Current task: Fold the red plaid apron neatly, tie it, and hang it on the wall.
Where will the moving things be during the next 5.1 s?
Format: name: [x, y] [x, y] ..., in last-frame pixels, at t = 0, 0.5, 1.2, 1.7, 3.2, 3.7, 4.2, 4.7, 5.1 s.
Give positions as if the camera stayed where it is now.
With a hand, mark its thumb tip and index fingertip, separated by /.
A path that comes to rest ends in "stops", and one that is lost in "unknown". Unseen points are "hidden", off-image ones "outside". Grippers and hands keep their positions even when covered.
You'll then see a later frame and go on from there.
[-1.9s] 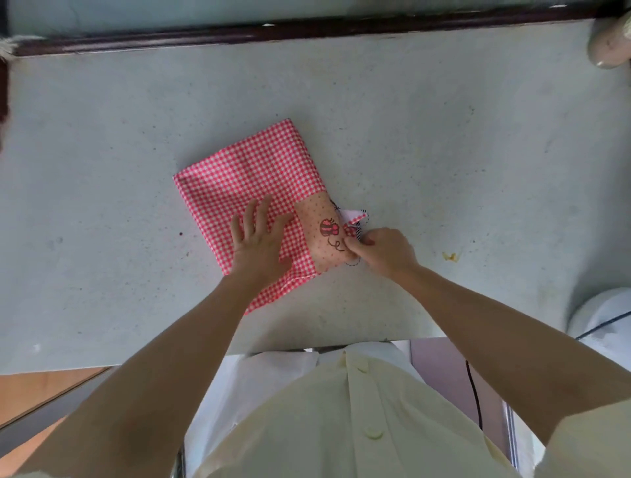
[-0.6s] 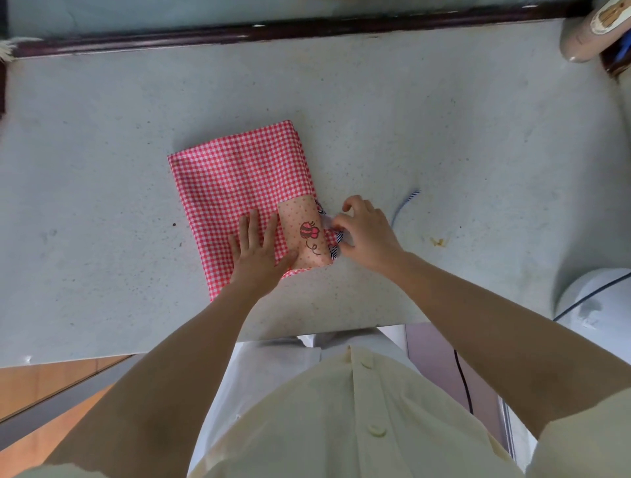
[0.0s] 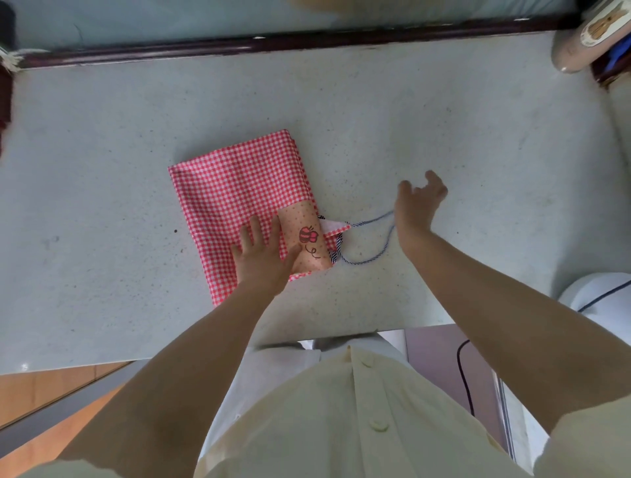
red plaid apron: [250, 215] [255, 229] [264, 227] [262, 214] [253, 210] [253, 210] [246, 175] stops
left hand: [298, 243]/[273, 213] [264, 261]/[256, 237] [242, 268]/[240, 257] [200, 264]/[205, 236] [240, 224]/[240, 198] [231, 274]/[240, 219] [243, 211]/[225, 200] [223, 173]/[207, 179] [248, 218]/[250, 174]
right hand: [405, 186]/[421, 175] [301, 249]/[294, 223] [325, 295]/[319, 241] [336, 220]/[338, 234] [283, 237]/[256, 205] [286, 253]/[263, 217] [273, 189]/[284, 205] [263, 160]/[273, 190] [259, 163]/[274, 182]

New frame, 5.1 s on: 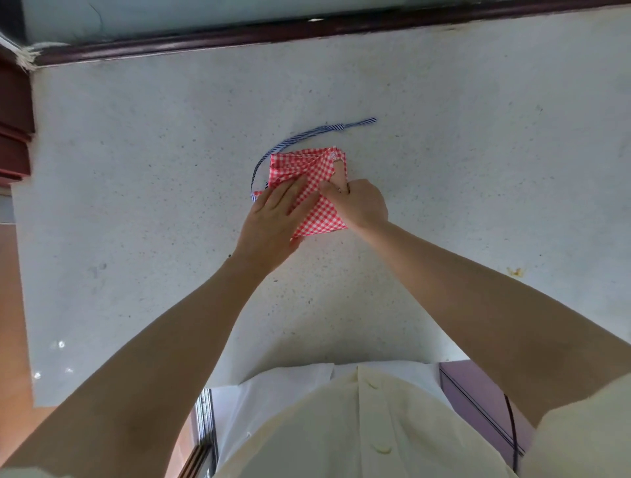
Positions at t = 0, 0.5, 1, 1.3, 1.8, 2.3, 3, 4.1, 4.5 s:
red plaid apron: [309, 193] [308, 187] [303, 176] [304, 180] [299, 213] [302, 263] [311, 250] [361, 293] [339, 310]
left hand: [307, 241]/[311, 193] [302, 227]/[298, 188] [296, 164]/[274, 160] [296, 166]/[266, 151] [310, 205]/[300, 219] [321, 269]/[311, 237] [329, 241]/[308, 224] [370, 275]/[375, 258] [359, 266]/[359, 263]
right hand: [321, 180]/[335, 199] [324, 219]/[326, 187] [316, 164]/[329, 159] [314, 167]/[327, 155] [307, 221]/[308, 234] [342, 242]/[327, 214] [307, 263]/[305, 252] [350, 276]/[363, 289] [334, 317]/[319, 270]

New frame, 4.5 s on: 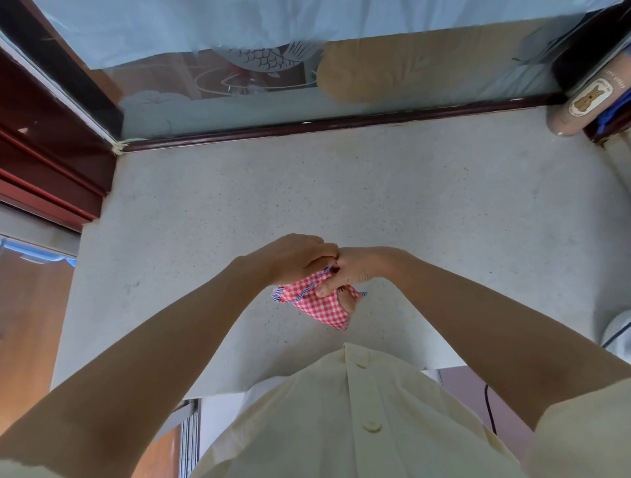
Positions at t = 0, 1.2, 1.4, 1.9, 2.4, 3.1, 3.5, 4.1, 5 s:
red plaid apron: [318, 297] [295, 234] [305, 241] [310, 236] [314, 274] [320, 272] stops
left hand: [331, 256]/[332, 258] [249, 229]/[261, 233] [267, 217]/[275, 230] [283, 225]/[287, 240] [305, 266]/[310, 266] [327, 252]/[329, 261] [328, 261]/[335, 254] [331, 264]/[329, 264] [329, 258]/[326, 259]
right hand: [313, 297]/[305, 272] [289, 238]/[304, 254] [300, 243]/[312, 244] [313, 260]/[308, 241] [328, 278]/[309, 266] [336, 275]/[335, 249] [345, 269]/[350, 273] [327, 256]/[334, 256] [329, 266]/[327, 266]

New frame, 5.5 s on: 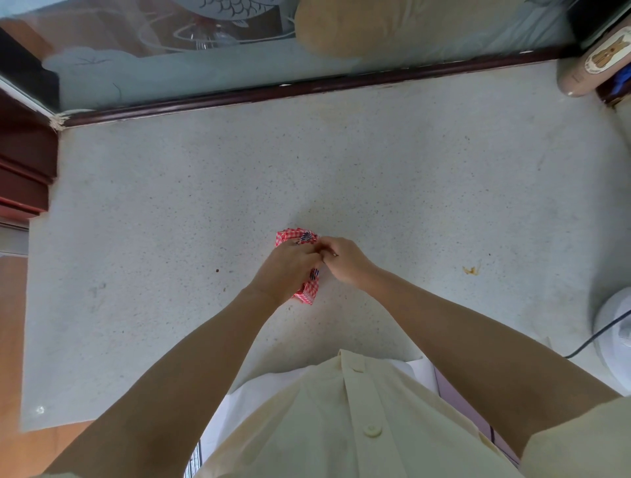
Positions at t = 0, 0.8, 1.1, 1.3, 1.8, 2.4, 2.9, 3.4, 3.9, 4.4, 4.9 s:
left hand: [304, 273]/[313, 270] [304, 269]/[308, 266] [299, 273]/[303, 270] [304, 269]/[304, 266] [313, 264]/[309, 263] [306, 261]/[303, 260] [306, 268]/[298, 246] [299, 265]/[302, 264] [296, 260]/[294, 255] [299, 264]/[299, 265] [288, 268]/[286, 265]
right hand: [323, 249]/[311, 250] [311, 253]/[319, 253] [322, 253]/[331, 257] [317, 260]/[327, 268] [308, 256]/[328, 272] [308, 271]/[311, 260] [310, 268]/[314, 268] [305, 266]/[312, 268] [305, 259]/[305, 259] [303, 261]/[304, 263] [317, 260]/[318, 262]

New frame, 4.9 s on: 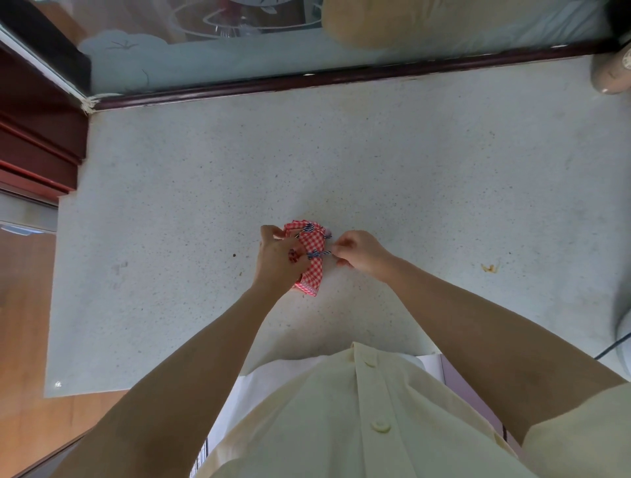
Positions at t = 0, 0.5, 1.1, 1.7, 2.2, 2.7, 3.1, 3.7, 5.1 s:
red plaid apron: [307, 256] [309, 255] [332, 248] [494, 213] [522, 237] [529, 181] [571, 175] [594, 189] hidden
left hand: [304, 255]/[302, 253] [295, 228]/[308, 242] [336, 205]/[319, 214] [491, 175]/[488, 197] [524, 192]/[506, 196] [518, 143]/[496, 168] [586, 152]/[542, 148] [617, 191]/[565, 180] unknown
right hand: [333, 250]/[334, 252] [318, 264]/[326, 229] [329, 266]/[344, 243] [508, 219]/[502, 201] [555, 224]/[572, 236] [580, 141]/[544, 157] outside/[589, 160] [630, 155]/[609, 149] unknown

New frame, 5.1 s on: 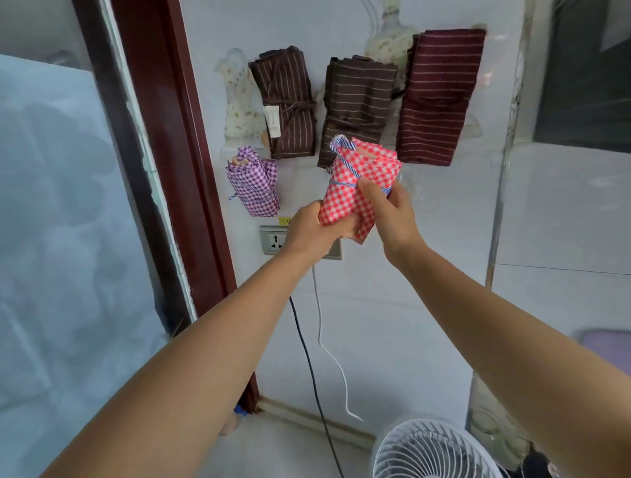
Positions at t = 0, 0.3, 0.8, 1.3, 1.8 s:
red plaid apron: [360, 187] [399, 183] [395, 184] [397, 188] [396, 205]
left hand: [364, 213]/[343, 211] [385, 189]/[373, 187] [389, 184]/[375, 184] [389, 181]/[381, 190] [386, 202]/[380, 207]
right hand: [359, 179]/[364, 170] [397, 172]/[408, 159] [390, 174]/[397, 164] [393, 178]/[397, 179] [393, 197]/[395, 196]

